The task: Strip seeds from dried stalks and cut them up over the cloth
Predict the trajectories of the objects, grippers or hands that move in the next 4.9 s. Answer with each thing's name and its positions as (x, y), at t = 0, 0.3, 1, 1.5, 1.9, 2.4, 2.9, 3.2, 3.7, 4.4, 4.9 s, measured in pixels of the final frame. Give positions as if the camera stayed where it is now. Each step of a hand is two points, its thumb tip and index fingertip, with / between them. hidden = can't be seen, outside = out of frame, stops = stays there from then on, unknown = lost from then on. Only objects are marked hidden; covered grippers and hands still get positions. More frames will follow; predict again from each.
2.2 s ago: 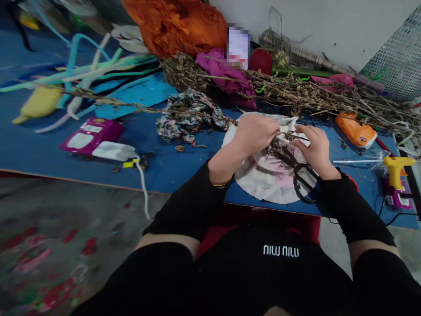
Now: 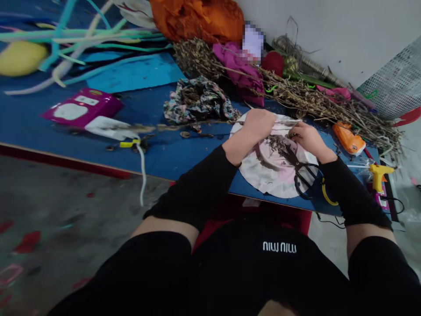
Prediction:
long dried seed stalk: (194, 126) (193, 132) (197, 132) (197, 133) (199, 134) (201, 132) stops
large black scissors: (298, 167) (298, 167) (298, 167) (298, 167) (299, 167) (304, 166) (315, 170) (313, 162) (310, 161) (314, 160) (310, 161)
right hand: (294, 137)/(287, 137) (296, 135)/(293, 134) (300, 131)/(300, 131) (301, 134)/(298, 124) (306, 181)/(307, 162) (311, 178)/(309, 161) (312, 184)/(315, 170) (308, 174)/(312, 162) (307, 172)/(307, 161) (309, 170)/(311, 160) (304, 171)/(307, 162)

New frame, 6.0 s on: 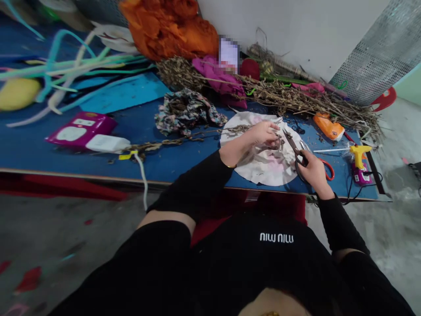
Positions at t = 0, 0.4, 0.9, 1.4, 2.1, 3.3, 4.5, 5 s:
long dried seed stalk: (196, 138) (193, 140) (194, 140) (190, 138) (185, 138) (237, 72) (250, 76) (230, 77)
large black scissors: (296, 152) (290, 156) (298, 161) (290, 169) stops
left hand: (276, 139)/(280, 133) (260, 133)/(269, 135) (258, 136)/(264, 138) (255, 119)/(254, 115) (241, 124)/(237, 125) (285, 127)/(280, 132) (174, 110)/(179, 110) (271, 120)/(269, 120)
right hand: (294, 162)/(297, 154) (292, 168)/(296, 153) (299, 170)/(304, 157) (300, 173)/(295, 164) (294, 132)/(295, 131) (286, 144)/(282, 149) (292, 151)/(288, 155) (290, 152)/(286, 156)

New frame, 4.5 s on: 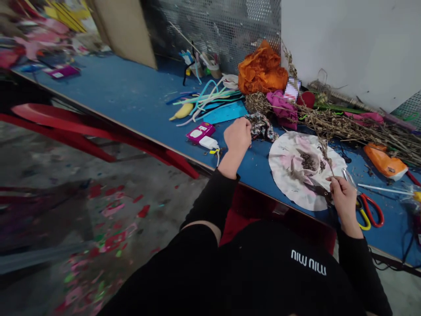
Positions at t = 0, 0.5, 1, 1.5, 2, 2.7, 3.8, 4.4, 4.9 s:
long dried seed stalk: (306, 107) (291, 108) (305, 109) (300, 111) (317, 106) (294, 95) (276, 104) (281, 110) (275, 111)
left hand: (247, 128)/(250, 128) (316, 145)/(314, 145) unknown
right hand: (332, 178)/(326, 181) (330, 179)/(324, 182) (334, 182)/(329, 181) (330, 181)/(325, 182) (336, 181)/(330, 181) (336, 152)/(332, 157) (325, 162)/(325, 173) (331, 160)/(327, 159) (328, 161)/(323, 162)

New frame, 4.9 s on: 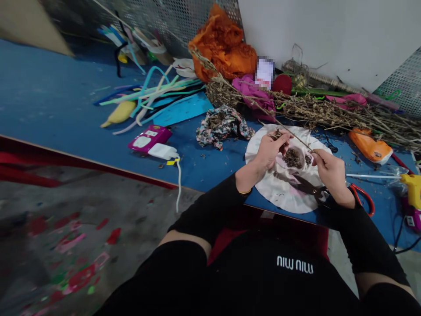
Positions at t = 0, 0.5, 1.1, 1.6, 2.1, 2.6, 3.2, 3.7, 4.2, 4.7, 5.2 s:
long dried seed stalk: (245, 101) (258, 102) (257, 126) (274, 132) (281, 133) (280, 131) (289, 142) (254, 146) (259, 149) (259, 147) (262, 150)
left hand: (291, 131)/(287, 139) (280, 126)/(283, 126) (279, 129)/(281, 132) (285, 136)/(292, 139) (287, 135)/(296, 138) (290, 135)/(294, 139) (305, 151)/(293, 156) (286, 145)/(290, 147) (283, 154)/(290, 156) (290, 148)/(292, 150) (293, 157)/(298, 152)
right hand: (315, 155)/(310, 155) (325, 150)/(321, 147) (342, 152)/(336, 151) (360, 164)/(352, 161) (358, 181)/(350, 177) (368, 184)/(359, 177) (409, 165)/(396, 161) outside outside (322, 140)/(319, 133) (300, 152)/(299, 150)

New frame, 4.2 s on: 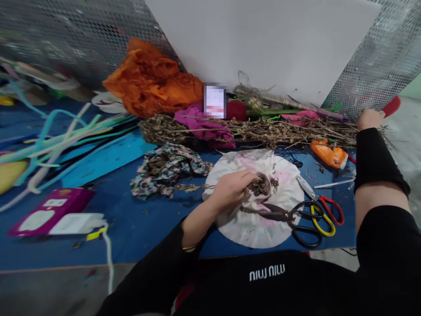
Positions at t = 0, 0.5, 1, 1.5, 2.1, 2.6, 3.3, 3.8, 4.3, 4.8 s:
long dried seed stalk: (217, 186) (217, 183) (221, 186) (218, 187) (223, 179) (222, 182) (221, 186) (241, 172) (251, 167) (251, 165)
left hand: (247, 184)/(256, 182) (252, 177)/(257, 176) (259, 184)/(263, 177) (257, 176)/(268, 171) (260, 179)/(262, 163) (257, 175)/(263, 170) (258, 176)/(263, 156) (247, 170)/(250, 166) (249, 167)/(253, 167) (245, 162)/(251, 162)
right hand: (362, 113)/(362, 114) (278, 167)/(276, 158) (263, 180)/(261, 178) (263, 181)/(261, 177) (269, 176)/(269, 177) (270, 175)/(265, 170) (265, 179)/(262, 174) (275, 171)/(273, 172) (279, 170)/(278, 171) (272, 175)/(272, 177)

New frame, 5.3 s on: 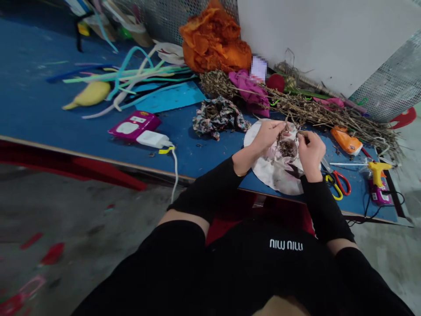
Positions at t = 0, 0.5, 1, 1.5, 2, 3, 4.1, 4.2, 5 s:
long dried seed stalk: (287, 132) (281, 135) (277, 134) (279, 124) (283, 149) (283, 147) (283, 152) (282, 153) (280, 154)
large black scissors: (300, 175) (300, 175) (300, 175) (310, 180) (313, 181) (306, 151) (299, 157) stops
left hand: (286, 122)/(291, 128) (284, 118)/(293, 130) (279, 116)/(282, 123) (282, 114)/(281, 124) (281, 153)/(276, 153) (285, 142)/(284, 149) (288, 151)/(285, 155) (288, 151)/(284, 155) (286, 155)/(280, 154)
right hand: (301, 135)/(298, 137) (285, 136)/(284, 138) (293, 141)/(290, 140) (321, 190)/(317, 172) (324, 189)/(319, 174) (302, 161)/(301, 151) (301, 165)/(299, 154) stops

